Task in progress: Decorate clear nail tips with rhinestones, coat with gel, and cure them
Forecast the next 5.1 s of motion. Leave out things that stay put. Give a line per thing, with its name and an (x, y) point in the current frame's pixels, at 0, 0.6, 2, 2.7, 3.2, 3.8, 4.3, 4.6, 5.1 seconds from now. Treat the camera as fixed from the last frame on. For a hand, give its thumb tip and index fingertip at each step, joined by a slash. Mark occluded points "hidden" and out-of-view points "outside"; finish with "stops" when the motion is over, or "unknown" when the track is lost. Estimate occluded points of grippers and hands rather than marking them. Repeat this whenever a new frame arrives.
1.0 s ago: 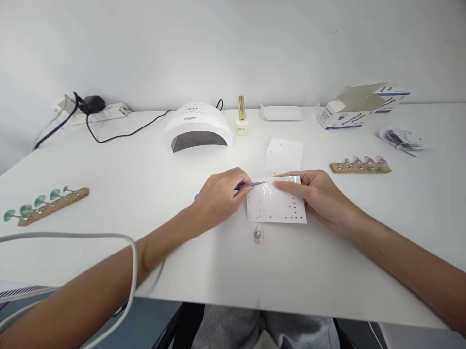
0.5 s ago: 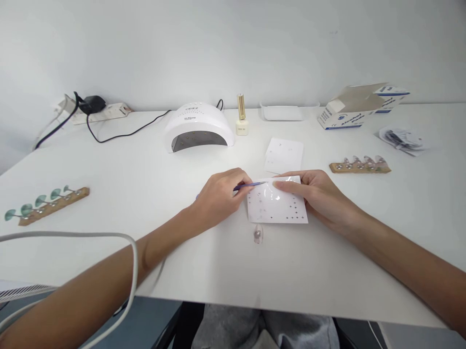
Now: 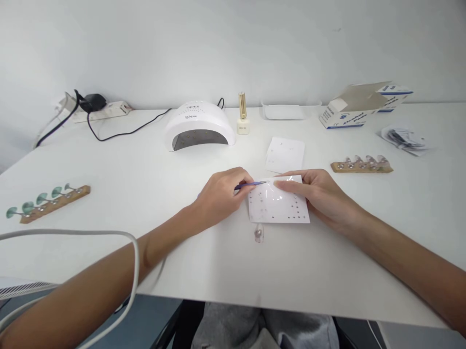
purple tweezers: (236, 188) (235, 187) (231, 178) (236, 189) (232, 189) (233, 163) (221, 156) (228, 170) (229, 170)
nail tip on clear stand: (258, 233) (258, 233) (259, 227) (272, 183) (271, 184) (272, 183) (269, 192) (271, 191) (274, 192)
left hand: (250, 185)/(251, 189) (249, 184)/(252, 189) (248, 174)/(248, 179) (253, 186)/(256, 189) (250, 186)/(252, 190) (246, 165)/(251, 165) (235, 147)/(222, 150) (247, 166)/(245, 175) (246, 167)/(241, 177)
right hand: (277, 184)/(269, 175) (277, 184)/(268, 175) (259, 228)/(259, 231) (272, 186)/(275, 187) (272, 187)/(278, 191) (273, 186)/(279, 190) (268, 200)/(278, 201) stops

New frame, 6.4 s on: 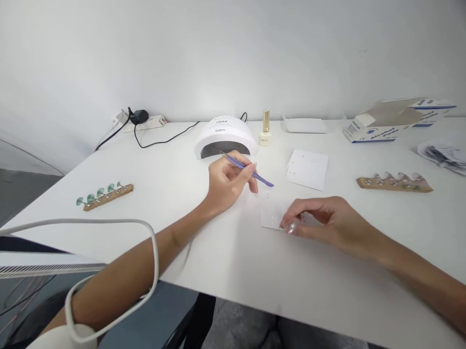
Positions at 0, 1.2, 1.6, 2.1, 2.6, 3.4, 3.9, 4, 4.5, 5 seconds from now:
purple tweezers: (246, 169) (243, 164) (245, 160) (257, 160) (261, 188) (257, 190) (256, 190) (256, 189) (254, 189) (251, 188)
white rhinestone sticker sheet: (282, 211) (282, 211) (297, 211) (304, 218) (305, 205) stops
nail tip on clear stand: (291, 228) (288, 264) stops
left hand: (258, 164)/(254, 171) (255, 161)/(253, 148) (258, 158)/(251, 131) (262, 165)/(273, 154) (284, 195)/(263, 200) (267, 189)/(264, 197) stops
right hand: (287, 231)/(287, 228) (300, 208)/(294, 203) (294, 217)/(296, 193) (302, 219)/(298, 198) (298, 199)/(293, 194) (300, 193)/(288, 180) stops

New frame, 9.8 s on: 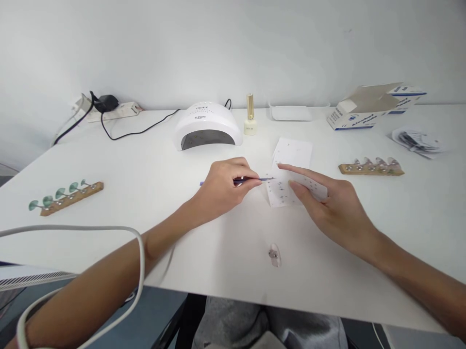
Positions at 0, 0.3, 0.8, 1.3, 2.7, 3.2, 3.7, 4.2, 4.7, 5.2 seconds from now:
purple tweezers: (237, 181) (238, 178) (235, 174) (237, 176) (240, 187) (236, 183) (237, 158) (250, 165) (250, 165) (242, 159)
white rhinestone sticker sheet: (294, 187) (292, 186) (273, 197) stops
nail tip on clear stand: (274, 255) (274, 255) (274, 255) (274, 243) (281, 197) (283, 195) (281, 192) (283, 194) (284, 191) (285, 203)
left hand: (260, 180)/(260, 187) (259, 177)/(261, 185) (256, 171)/(254, 174) (257, 172)/(255, 177) (267, 194)/(260, 197) (264, 189)/(257, 192) (245, 146)/(239, 149) (254, 155)/(241, 157) (253, 158)/(242, 159) (244, 148)/(235, 151)
right hand: (293, 184)/(280, 168) (288, 182)/(288, 160) (292, 259)/(272, 238) (274, 245)/(274, 249) (281, 197)/(282, 197) (282, 198)/(284, 196) (281, 198)/(284, 194) (280, 197)/(284, 195) (283, 197)/(287, 194) (281, 204)/(280, 203)

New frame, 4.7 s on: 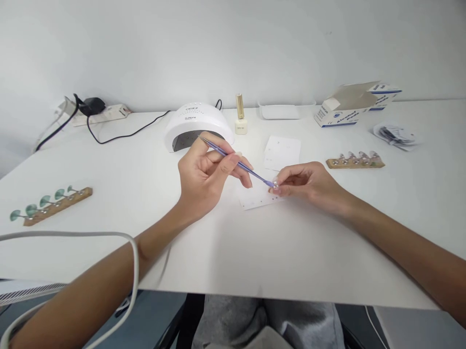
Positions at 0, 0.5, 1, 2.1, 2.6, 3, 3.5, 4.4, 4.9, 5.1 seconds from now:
purple tweezers: (239, 163) (231, 157) (230, 159) (233, 169) (231, 167) (245, 183) (240, 185) (235, 189) stops
white rhinestone sticker sheet: (262, 192) (262, 192) (262, 192) (270, 198) (272, 175) (264, 183) (257, 165) (254, 172) stops
nail tip on clear stand: (275, 187) (276, 198) (266, 239) stops
left hand: (242, 155)/(232, 157) (233, 147)/(225, 150) (235, 148)/(227, 151) (241, 168)/(245, 173) (244, 164)/(245, 169) (257, 182)/(254, 188) (254, 181)/(250, 187) (254, 184)/(247, 191) stops
right hand: (274, 193)/(278, 189) (272, 200)/(271, 198) (264, 248)/(263, 242) (275, 210)/(269, 181) (281, 173)/(279, 165) (272, 181)/(260, 174) (273, 177)/(268, 180) (272, 179)/(265, 185) stops

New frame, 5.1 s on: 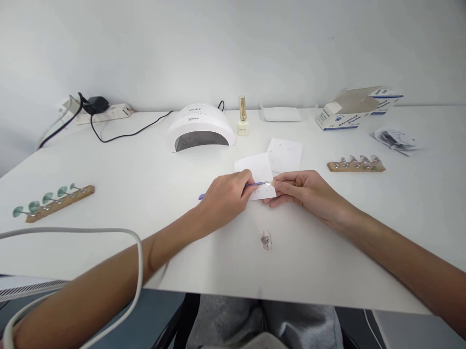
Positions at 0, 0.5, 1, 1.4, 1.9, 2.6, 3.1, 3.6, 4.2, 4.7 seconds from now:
purple tweezers: (236, 189) (236, 188) (235, 188) (236, 187) (232, 181) (233, 182) (239, 187) (238, 192) (236, 192) (241, 173)
nail tip on clear stand: (266, 239) (266, 239) (266, 239) (266, 239) (266, 239) (275, 217) (273, 191) stops
left hand: (255, 185)/(248, 192) (256, 184)/(249, 191) (255, 185)/(249, 191) (256, 184)/(251, 190) (251, 178)/(245, 184) (252, 179)/(247, 184) (258, 186)/(255, 190) (259, 192)/(256, 197) (260, 193)/(255, 197) (255, 173)/(260, 174)
right hand: (272, 182)/(267, 190) (272, 181)/(268, 191) (270, 188)/(265, 188) (272, 187)/(268, 180) (276, 235)/(268, 228) (271, 218)/(272, 218) (275, 197)/(282, 192) (274, 197)/(284, 193) (273, 194)/(281, 197) (272, 193)/(283, 193)

